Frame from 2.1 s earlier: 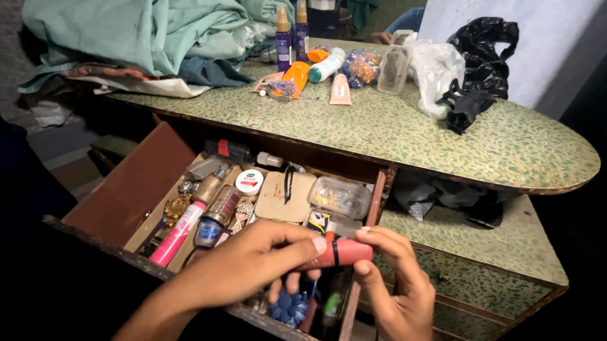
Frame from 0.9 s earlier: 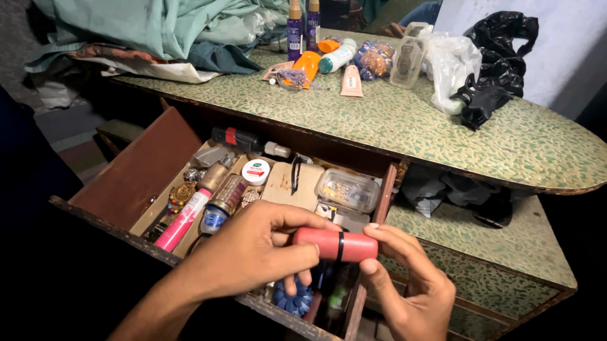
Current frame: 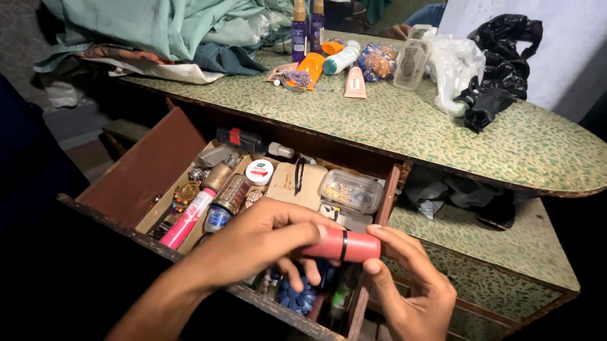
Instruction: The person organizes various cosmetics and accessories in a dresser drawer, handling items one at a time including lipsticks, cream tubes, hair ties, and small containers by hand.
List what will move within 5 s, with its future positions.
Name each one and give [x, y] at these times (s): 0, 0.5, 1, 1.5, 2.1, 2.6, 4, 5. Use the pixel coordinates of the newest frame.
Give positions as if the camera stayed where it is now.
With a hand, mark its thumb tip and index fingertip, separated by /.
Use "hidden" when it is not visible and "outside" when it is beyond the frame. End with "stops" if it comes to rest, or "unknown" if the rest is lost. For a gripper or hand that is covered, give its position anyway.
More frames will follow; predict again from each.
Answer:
red lipstick tube with black band: [340, 245] [185, 147] [201, 169] [170, 118] [222, 169] [232, 177] [299, 192] [296, 196]
left hand: [316, 230]/[341, 235] [189, 156]/[188, 121] [226, 160]/[216, 147] [157, 104]/[190, 110] [229, 168]/[230, 156] [228, 170]/[232, 160] [316, 182]/[301, 178] [310, 188]/[296, 179]
right hand: [368, 260]/[375, 231] [362, 257]/[361, 242] [363, 259]/[360, 244] [364, 259]/[360, 245] [375, 255]/[364, 247] [388, 272]/[389, 267] [384, 194]/[392, 182] [562, 329]/[582, 339]

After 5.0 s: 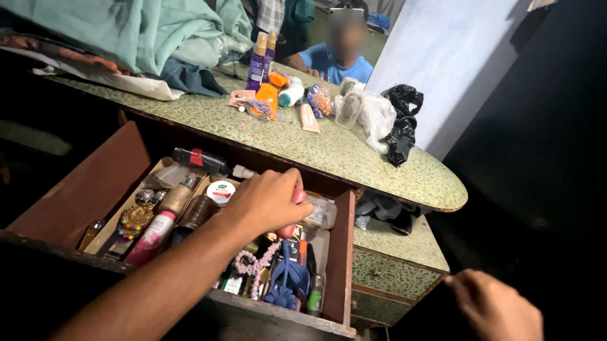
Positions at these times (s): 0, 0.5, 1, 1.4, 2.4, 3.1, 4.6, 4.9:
red lipstick tube with black band: [292, 213] [293, 211] [304, 220] [310, 222] [318, 248] [320, 248] [320, 256] [320, 256]
left hand: [306, 206]/[291, 199] [306, 206]/[293, 198] [314, 212]/[307, 197] [324, 217]/[321, 197] [321, 235]/[323, 221] [318, 243]/[321, 225] [331, 191]/[320, 189] [305, 110]/[278, 92]
right hand: [451, 290]/[459, 294] [439, 283]/[448, 255] [387, 258]/[399, 241] [352, 243]/[356, 214] [349, 256]/[345, 231] [352, 255]/[346, 230] [356, 262]/[331, 241] [354, 262]/[331, 242]

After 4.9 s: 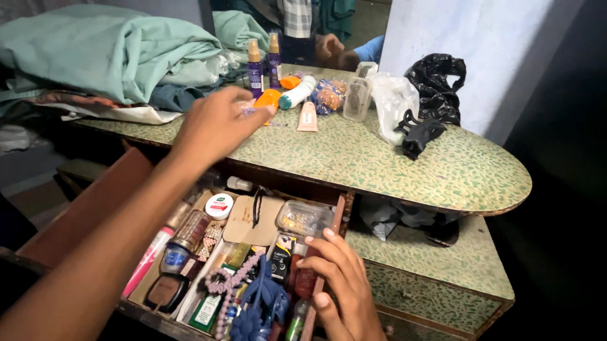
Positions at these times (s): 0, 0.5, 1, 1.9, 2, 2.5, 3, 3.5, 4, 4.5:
left hand: [270, 115]/[245, 100] [256, 87]/[256, 90] [253, 93]/[258, 100] [217, 192]/[238, 176] [255, 209]/[265, 186] [281, 274]/[276, 254] [281, 285]/[276, 266] [281, 286]/[277, 267] [272, 264]/[274, 259] [277, 269]/[279, 263]
right hand: [319, 292]/[305, 264] [322, 293]/[308, 265] [315, 291]/[317, 258] [455, 240]/[419, 246] [528, 265]/[480, 271] [519, 324]/[510, 327] outside/[451, 326] outside/[469, 288] [306, 313]/[307, 279] [315, 319]/[310, 264]

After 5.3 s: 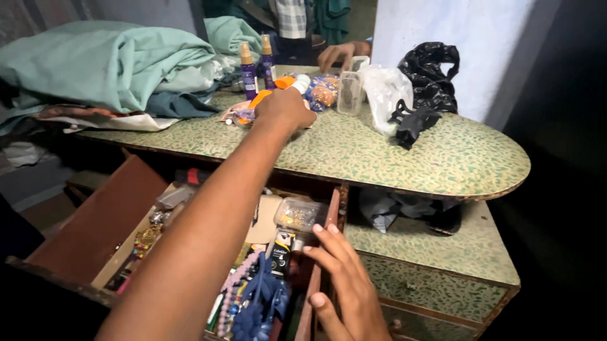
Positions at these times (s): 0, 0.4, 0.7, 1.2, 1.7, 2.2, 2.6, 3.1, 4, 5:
peach cream tube with black cap: [293, 121] [292, 123] [291, 109] [296, 72] [244, 153] [163, 211] [134, 209] [175, 225] [211, 265] [198, 237]
left hand: [307, 117]/[295, 106] [300, 104]/[284, 91] [291, 107]/[266, 98] [269, 75]/[268, 67] [244, 107]/[254, 98] [172, 176]/[178, 172] [140, 180]/[136, 173] [178, 188]/[191, 190] [217, 245]/[230, 227] [199, 209]/[210, 199]
right hand: [314, 290]/[311, 249] [315, 292]/[311, 250] [316, 291]/[311, 249] [318, 288]/[313, 248] [317, 290]/[312, 250] [321, 292]/[315, 252] [323, 291]/[316, 251] [327, 287]/[321, 250] [335, 292]/[331, 253] [329, 287]/[324, 250]

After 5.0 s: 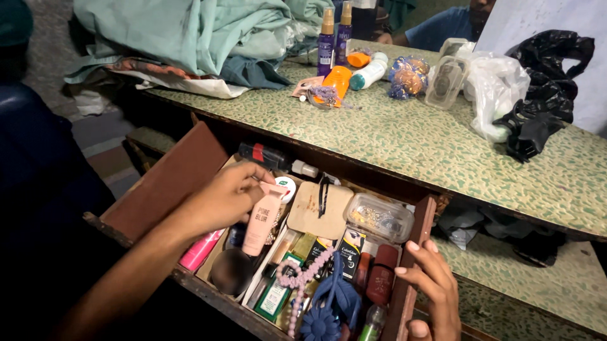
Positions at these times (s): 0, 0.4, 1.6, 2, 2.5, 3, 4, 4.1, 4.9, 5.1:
peach cream tube with black cap: [261, 224] [251, 231] hidden hidden hidden hidden hidden hidden [253, 235] [259, 250]
left hand: [263, 193]/[273, 184] [261, 194]/[272, 187] [287, 222]/[288, 219] [297, 224]/[299, 212] [289, 222]/[291, 202] [293, 214]/[288, 202] [248, 178]/[271, 168] [252, 179]/[270, 164] [282, 201]/[283, 198] [286, 212]/[288, 212]
right hand: [421, 316]/[406, 266] [421, 317]/[404, 266] [420, 308]/[407, 270] [333, 250]/[348, 227] [342, 232]/[346, 220] outside [394, 311]/[400, 267] [383, 305]/[387, 265] [388, 306]/[364, 273] [388, 305]/[364, 276]

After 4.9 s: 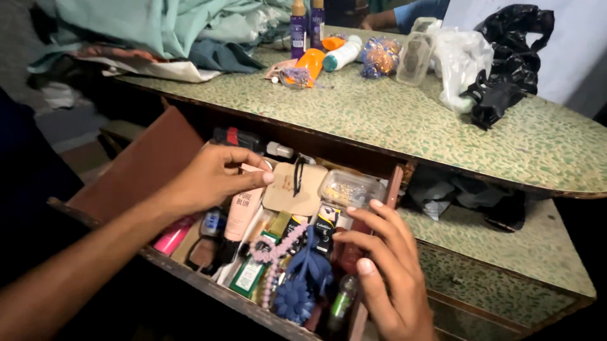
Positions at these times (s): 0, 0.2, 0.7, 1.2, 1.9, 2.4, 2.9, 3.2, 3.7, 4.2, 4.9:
peach cream tube with black cap: [240, 212] [246, 227] [244, 244] stops
translucent purple bead strand: [295, 76] [295, 76] [295, 76] [295, 76] [299, 75] [301, 40] [272, 149] [332, 216] [312, 202] [256, 212] [249, 170]
left hand: [266, 178]/[267, 176] [271, 188]/[273, 189] [268, 227]/[286, 198] [270, 63]/[259, 68] [293, 69]/[282, 62] [296, 22]/[289, 25] [257, 103]/[274, 113] [329, 203]/[336, 204] [302, 159]/[318, 158] [213, 118]/[232, 126] [203, 124]/[222, 133]
right hand: [366, 263]/[345, 237] [366, 262]/[344, 239] [371, 267]/[347, 244] [368, 266]/[346, 244] [365, 266]/[344, 246] [366, 268]/[345, 247] [366, 270]/[350, 245] [360, 271]/[359, 230] [335, 253]/[334, 222] [313, 161]/[306, 162] [341, 36]/[322, 54]

